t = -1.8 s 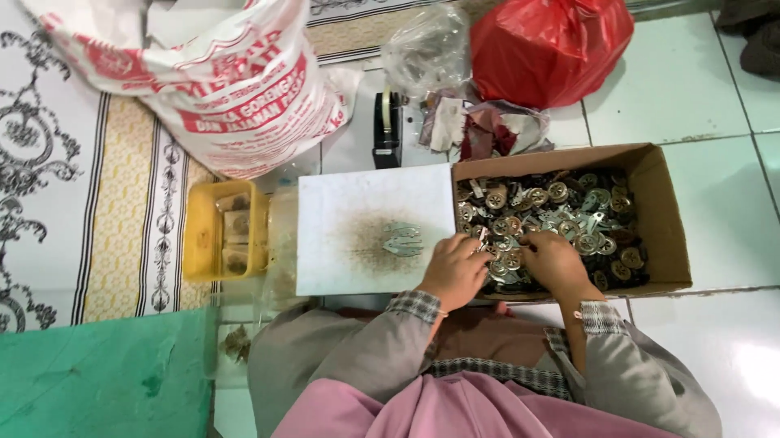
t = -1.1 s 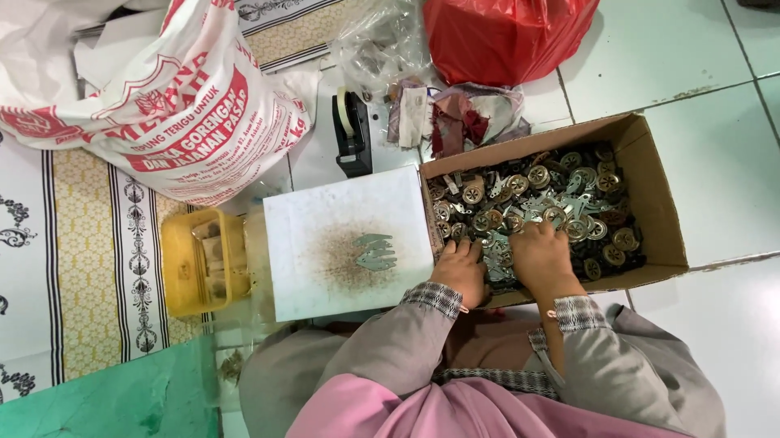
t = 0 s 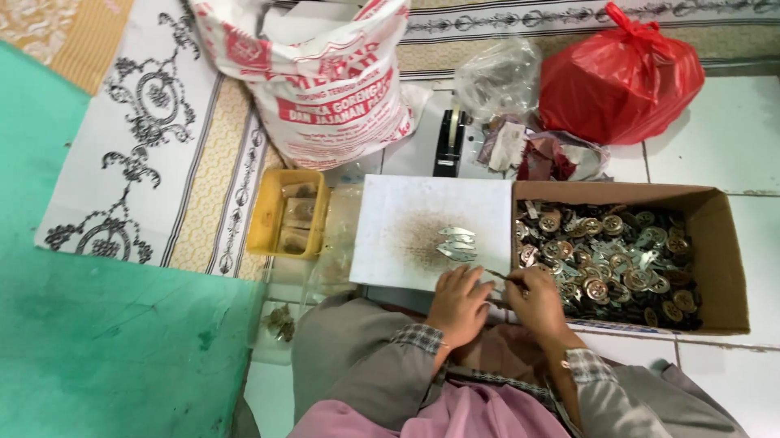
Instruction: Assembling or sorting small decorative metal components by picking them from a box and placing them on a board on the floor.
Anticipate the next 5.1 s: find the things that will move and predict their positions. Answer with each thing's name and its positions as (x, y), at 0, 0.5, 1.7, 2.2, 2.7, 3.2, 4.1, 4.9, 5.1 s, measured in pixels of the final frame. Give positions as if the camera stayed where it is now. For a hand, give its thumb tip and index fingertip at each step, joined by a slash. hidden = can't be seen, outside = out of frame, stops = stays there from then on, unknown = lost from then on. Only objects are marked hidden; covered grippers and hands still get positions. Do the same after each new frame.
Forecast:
flat silver metal piece: (498, 276) (456, 264) (458, 259) (458, 259) hidden hidden hidden hidden hidden
flat silver metal piece: hidden hidden hidden hidden (503, 276) (459, 271) stops
left hand: (486, 304)/(491, 284) (454, 291)/(451, 266) (550, 312)/(535, 314) (555, 308)/(553, 295) (485, 297)/(490, 275) (456, 293)/(452, 270) (554, 300)/(556, 288) (549, 306)/(552, 286) (548, 307)/(547, 287)
right hand: (509, 286)/(507, 278) (464, 269)/(466, 266) (564, 297)/(563, 307) (580, 300)/(581, 303) (516, 288)/(511, 279) (467, 276)/(468, 272) (569, 291)/(573, 288) (569, 290)/(566, 286) (567, 288)/(566, 281)

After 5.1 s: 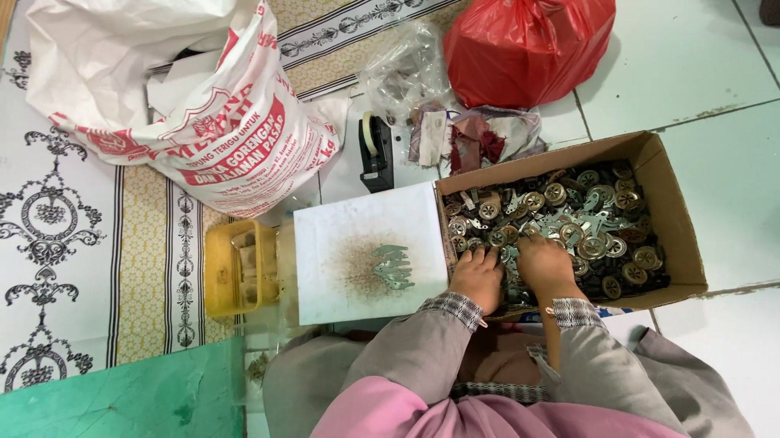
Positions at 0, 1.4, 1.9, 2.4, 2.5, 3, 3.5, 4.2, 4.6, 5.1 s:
flat silver metal piece: hidden (519, 249) (504, 254) (400, 250) (398, 252) hidden hidden hidden hidden hidden
flat silver metal piece: hidden hidden hidden hidden hidden hidden hidden hidden (444, 257) (411, 261)
left hand: (500, 287)/(498, 265) (446, 320)/(447, 296) (434, 322)/(437, 310) (394, 285)/(387, 263) (395, 279)/(388, 256) (424, 281)/(422, 258) (498, 295)/(489, 292) (499, 292)/(499, 280) (432, 293)/(432, 273) (409, 289)/(401, 266)
right hand: (524, 255)/(523, 247) (518, 260)/(520, 247) (507, 262)/(507, 251) (409, 255)/(404, 249) (408, 254)/(404, 248) (475, 246)/(474, 236) (539, 286)/(532, 272) (529, 279)/(529, 271) (459, 271)/(452, 258) (415, 264)/(413, 256)

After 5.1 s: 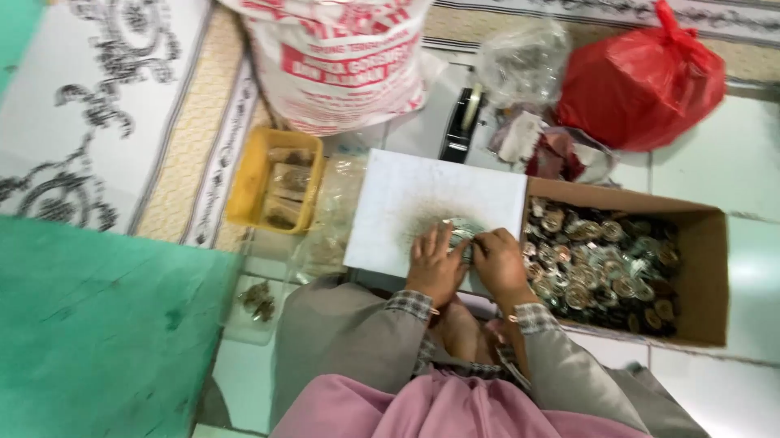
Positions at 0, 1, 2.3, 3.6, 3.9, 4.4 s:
flat silver metal piece: hidden hidden hidden (535, 269) (474, 256) (473, 257)
left hand: (466, 265)/(466, 241) (549, 294)/(539, 288) (542, 294)/(532, 291) (521, 293)/(535, 271) (472, 284)/(477, 262) (468, 283)/(470, 258)
right hand: (474, 245)/(476, 236) (553, 305)/(548, 300) (529, 307)/(529, 303) (539, 282)/(542, 270) (484, 270)/(484, 259) (477, 267)/(478, 258)

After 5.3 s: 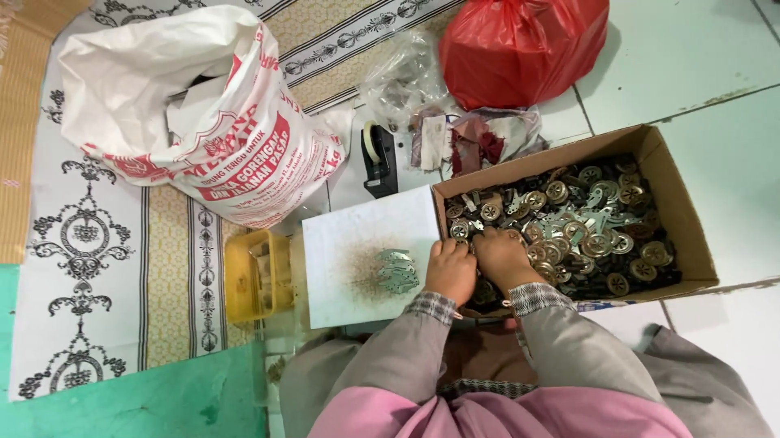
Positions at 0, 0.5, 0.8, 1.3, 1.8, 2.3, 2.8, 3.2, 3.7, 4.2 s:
flat silver metal piece: hidden hidden hidden hidden (506, 255) (500, 265) (403, 260) (390, 269) hidden hidden
left hand: (471, 261)/(468, 263) (474, 273)/(469, 269) (474, 275)/(470, 270) (472, 274)/(468, 269) (480, 269)/(484, 258) (413, 316)/(416, 300) (381, 289)/(374, 271) (381, 285)/(376, 271) (311, 361)/(311, 353) (284, 372)/(287, 361)
right hand: (484, 249)/(483, 244) (486, 255)/(489, 243) (487, 254)/(491, 246) (493, 258)/(498, 252) (506, 262)/(513, 253) (493, 264)/(494, 261) (406, 262)/(401, 257) (395, 270)/(393, 266) (349, 329)/(341, 321) (322, 327)/(319, 320)

